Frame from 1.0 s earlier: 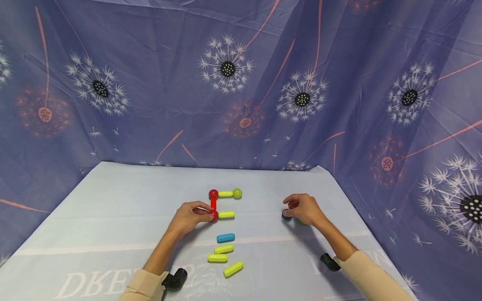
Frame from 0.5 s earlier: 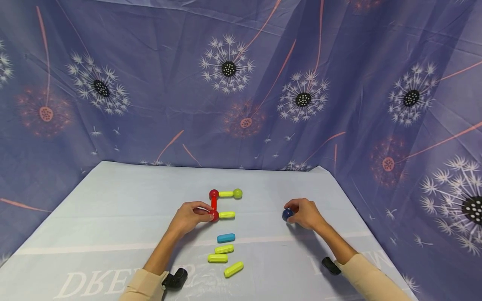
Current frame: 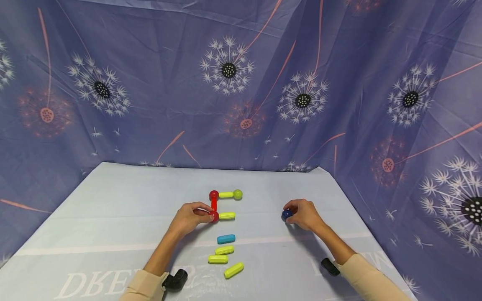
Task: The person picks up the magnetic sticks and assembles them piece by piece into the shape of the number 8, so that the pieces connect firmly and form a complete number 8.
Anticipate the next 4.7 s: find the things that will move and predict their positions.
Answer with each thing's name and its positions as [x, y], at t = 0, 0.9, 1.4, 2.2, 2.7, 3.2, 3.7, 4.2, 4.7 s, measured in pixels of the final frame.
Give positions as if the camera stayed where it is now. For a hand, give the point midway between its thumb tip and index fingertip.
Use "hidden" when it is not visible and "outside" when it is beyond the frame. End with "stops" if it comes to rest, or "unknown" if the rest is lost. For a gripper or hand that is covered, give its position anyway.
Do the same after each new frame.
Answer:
dark blue magnetic ball: [286, 215] [251, 215] [243, 215] stops
right hand: [286, 218] [250, 217] [241, 217] [238, 216] [239, 213] [227, 226] [224, 239] stops

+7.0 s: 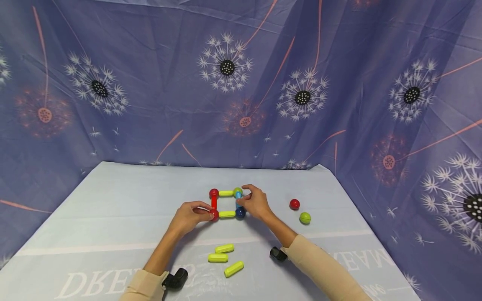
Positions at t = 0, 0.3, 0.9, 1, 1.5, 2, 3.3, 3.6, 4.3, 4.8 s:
right hand: [239, 195] [239, 196] [239, 198] [240, 198] [240, 196] [239, 194] [239, 191] [238, 194] [224, 232] [224, 248]

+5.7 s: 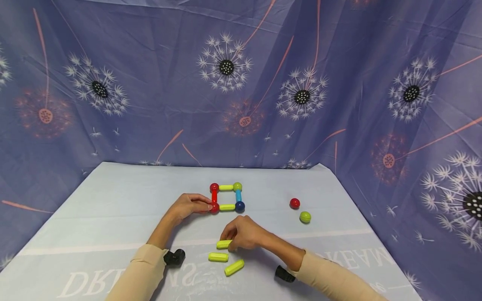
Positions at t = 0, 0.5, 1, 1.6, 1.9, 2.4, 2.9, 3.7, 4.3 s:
yellow-green magnetic stick: [224, 244] [224, 229] [220, 224] [216, 220] stops
right hand: [225, 249] [222, 233] [219, 227] [214, 222] [214, 221] [213, 221] [214, 222] [245, 207] [276, 194]

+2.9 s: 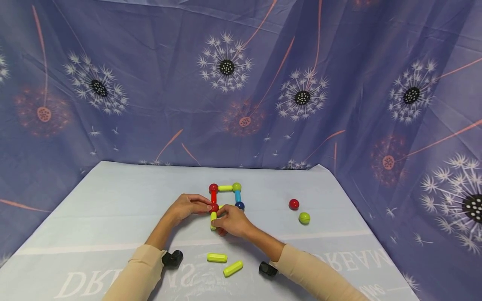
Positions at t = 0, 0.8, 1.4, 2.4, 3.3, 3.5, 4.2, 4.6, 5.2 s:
red magnetic ball: [294, 204] [294, 204] hidden [293, 204] [287, 202] [280, 203] [256, 207] [244, 214] [228, 225]
right hand: [213, 222] [244, 208] [276, 195] [292, 202] [286, 202] [278, 203] [254, 208] [241, 216] [224, 229]

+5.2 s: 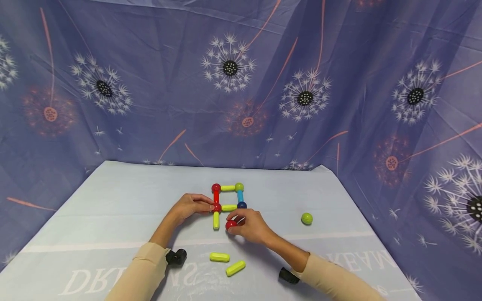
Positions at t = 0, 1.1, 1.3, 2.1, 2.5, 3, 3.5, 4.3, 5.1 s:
red magnetic ball: [230, 225] [216, 236] [216, 235] [215, 232] stops
left hand: [212, 207] [212, 208] [212, 207] [212, 207] [212, 206] [212, 206] [212, 205] [216, 225] [215, 231]
right hand: [227, 229] [212, 240] [212, 238] [211, 235] [211, 234] [214, 232] [218, 245] [217, 259] [220, 255]

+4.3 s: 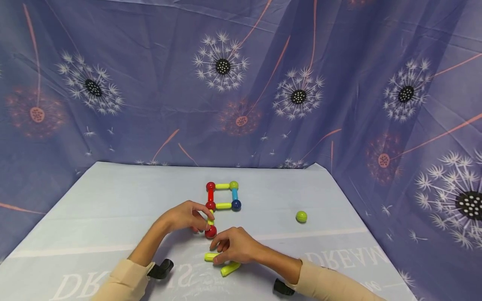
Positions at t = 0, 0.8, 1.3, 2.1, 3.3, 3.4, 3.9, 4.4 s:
yellow-green magnetic stick: [213, 258] [216, 251] [222, 240] [224, 231] stops
right hand: [211, 260] [215, 256] [220, 244] [223, 236] [239, 221] [246, 217] [280, 205] [296, 212]

